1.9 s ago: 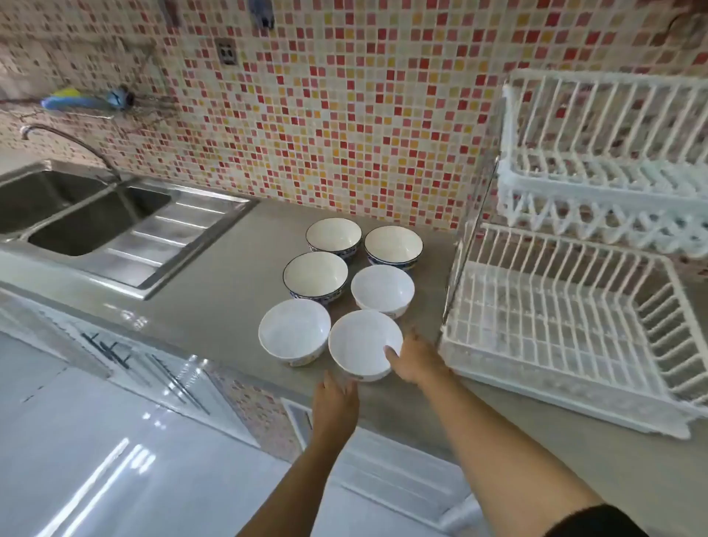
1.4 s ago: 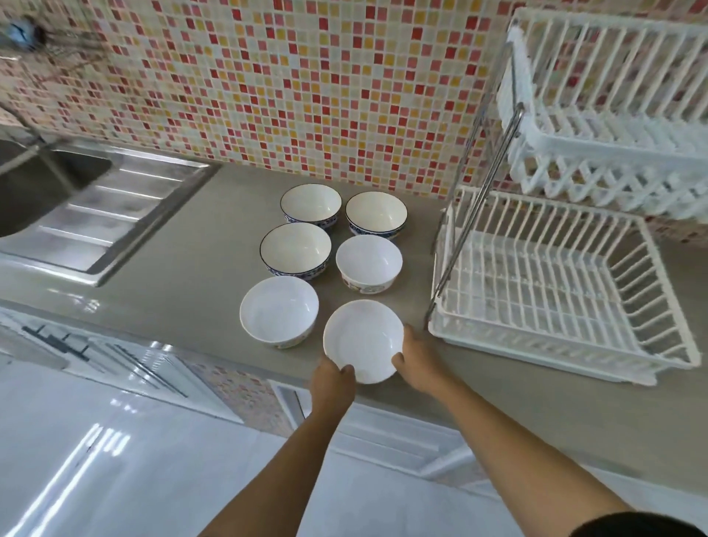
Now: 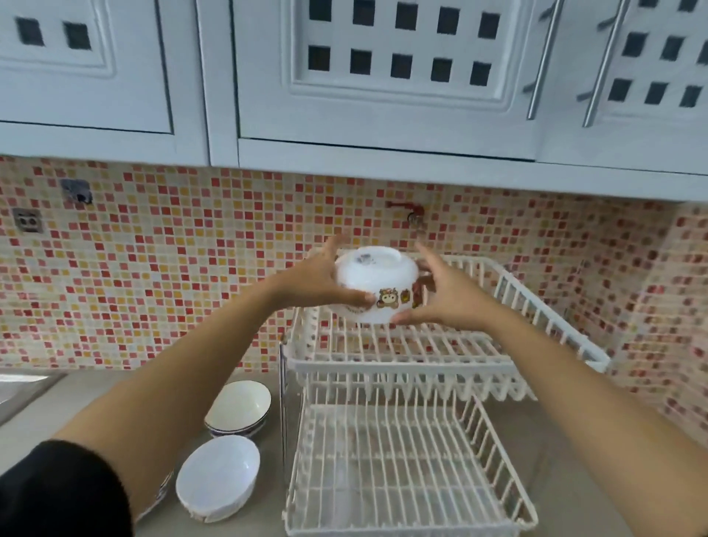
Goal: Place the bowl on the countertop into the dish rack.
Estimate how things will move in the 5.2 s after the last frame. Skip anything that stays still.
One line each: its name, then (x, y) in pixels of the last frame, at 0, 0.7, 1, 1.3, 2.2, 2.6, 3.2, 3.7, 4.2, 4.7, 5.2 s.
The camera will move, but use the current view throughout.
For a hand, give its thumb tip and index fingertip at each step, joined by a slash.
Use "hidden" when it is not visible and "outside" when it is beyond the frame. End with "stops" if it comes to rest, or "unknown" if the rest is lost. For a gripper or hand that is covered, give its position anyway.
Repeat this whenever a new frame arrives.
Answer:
white bowl with cartoon faces: (376, 285) (373, 311) (369, 316) (369, 316) (369, 316) (369, 316) (369, 316) (369, 316) hidden hidden hidden
white bowl with colorful bear print: outside outside outside outside outside (114, 388) (333, 216) (380, 285) (374, 305) (347, 305) (347, 305)
left hand: (373, 304)/(359, 244) (374, 326)/(362, 269) (303, 257)/(295, 222) (124, 327)/(111, 306) outside (50, 393)/(37, 358) (302, 220)/(287, 219) (374, 297)/(357, 259) (368, 301)/(349, 245) (213, 301)/(203, 265) (159, 487)/(153, 474)
right hand: (388, 325)/(411, 240) (385, 342)/(394, 275) (310, 283)/(337, 237) (150, 324)/(179, 274) outside (151, 356)/(160, 363) (369, 255)/(381, 208) (403, 313)/(400, 257) (404, 312)/(391, 252) (230, 307)/(232, 249) (200, 441)/(236, 408)

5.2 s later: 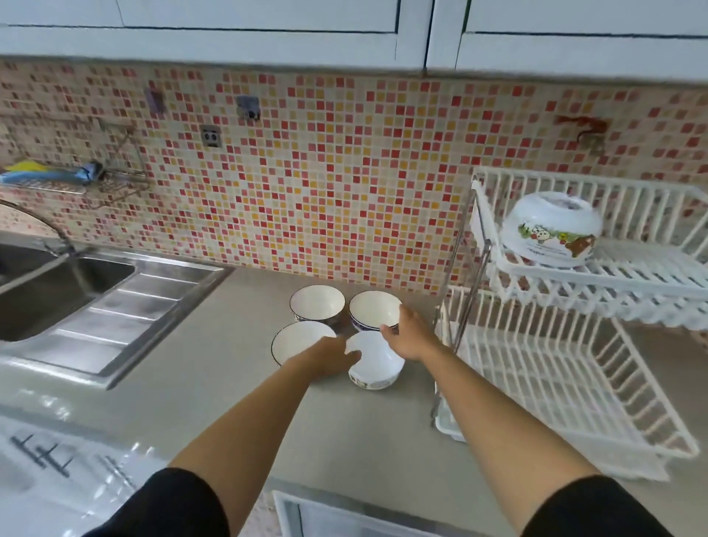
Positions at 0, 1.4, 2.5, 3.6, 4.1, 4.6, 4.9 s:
white bowl with colorful bear print: (374, 360) (370, 326) (561, 223) (561, 232) stops
left hand: (357, 353)/(344, 344) (326, 294)/(342, 306) (594, 269)/(570, 170) (572, 178)/(533, 137) (373, 254)/(348, 223) (294, 354)/(273, 339) (287, 350)/(266, 339)
right hand: (380, 327)/(400, 307) (403, 317)/(405, 323) (614, 271)/(649, 175) (616, 215)/(633, 157) (407, 280)/(422, 239) (339, 349)/(360, 329) (328, 343)/(349, 329)

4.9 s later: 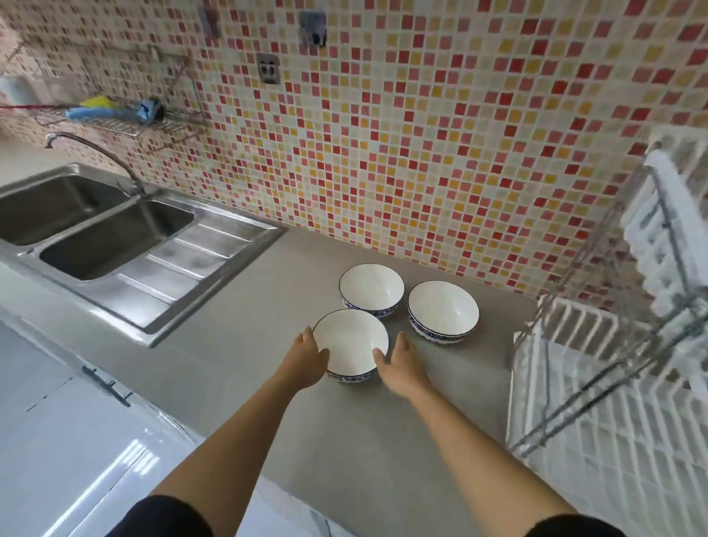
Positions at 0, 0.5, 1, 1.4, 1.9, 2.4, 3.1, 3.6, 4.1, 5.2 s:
blue floral bowl: (351, 345) (350, 345) (354, 309) (581, 300) hidden hidden outside outside outside outside
left hand: (326, 348)/(304, 327) (309, 348)/(311, 336) (312, 297)/(312, 262) (357, 142)/(461, 149) unknown
right hand: (375, 347)/(404, 331) (383, 349)/(383, 350) (390, 303)/(398, 280) unknown

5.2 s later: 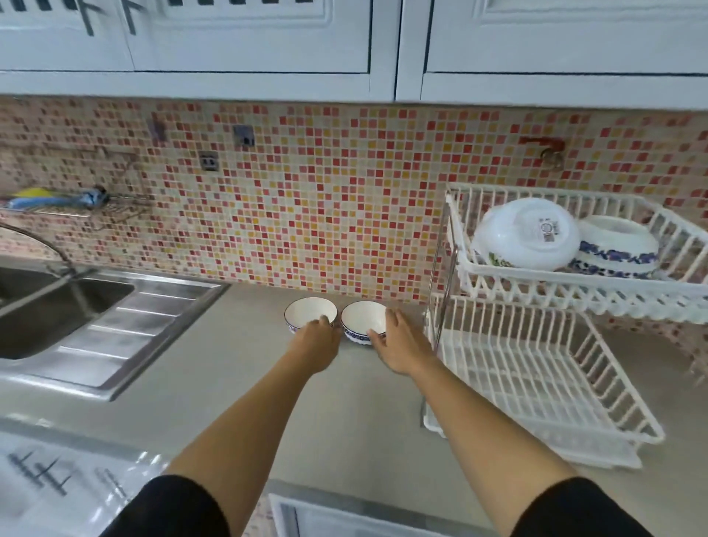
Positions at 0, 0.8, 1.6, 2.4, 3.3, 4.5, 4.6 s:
blue geometric-patterned bowl: (364, 321) (366, 318) (347, 350) (387, 193) (679, 193) (589, 242) (591, 241)
left hand: (336, 327)/(322, 327) (350, 323)/(340, 329) (312, 351)/(313, 326) (309, 173)/(319, 186) outside/(672, 157) (637, 260)/(603, 193) (644, 254)/(614, 188)
right hand: (370, 329)/(389, 308) (380, 320)/(391, 334) (376, 361)/(377, 349) (481, 176)/(454, 165) outside (653, 267)/(633, 200) (655, 268)/(639, 199)

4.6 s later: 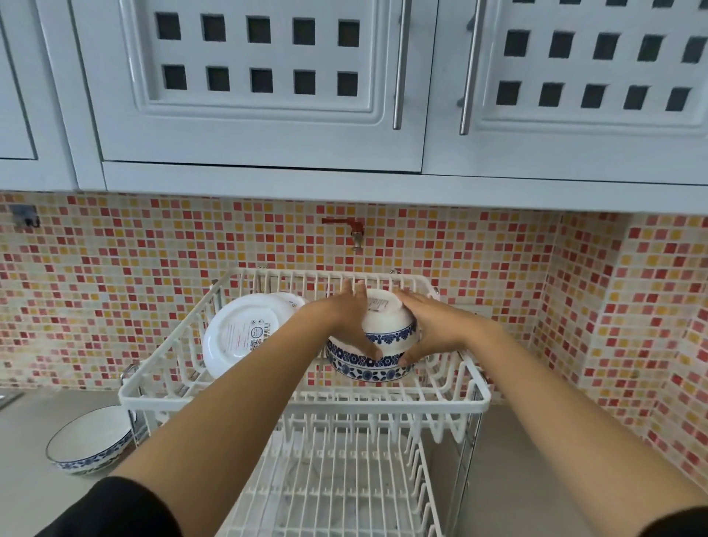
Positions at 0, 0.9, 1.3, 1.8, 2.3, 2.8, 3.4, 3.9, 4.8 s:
blue geometric-patterned bowl: (376, 327) (394, 323) (394, 323) (394, 323) (394, 323) (394, 323) (394, 323) (394, 323) hidden
blue floral bowl: (91, 441) (91, 441) (91, 441) (91, 441) (94, 436) (39, 423) outside outside (380, 335)
left hand: (382, 352)/(364, 276) outside outside (24, 435)/(10, 433) (58, 456)/(45, 433) outside outside outside (379, 390)/(343, 284)
right hand: (397, 366)/(392, 286) (11, 328)/(78, 280) (1, 421)/(61, 384) (101, 415)/(143, 399) (123, 440)/(135, 443) (83, 430)/(96, 411) outside outside/(55, 265) (383, 393)/(402, 279)

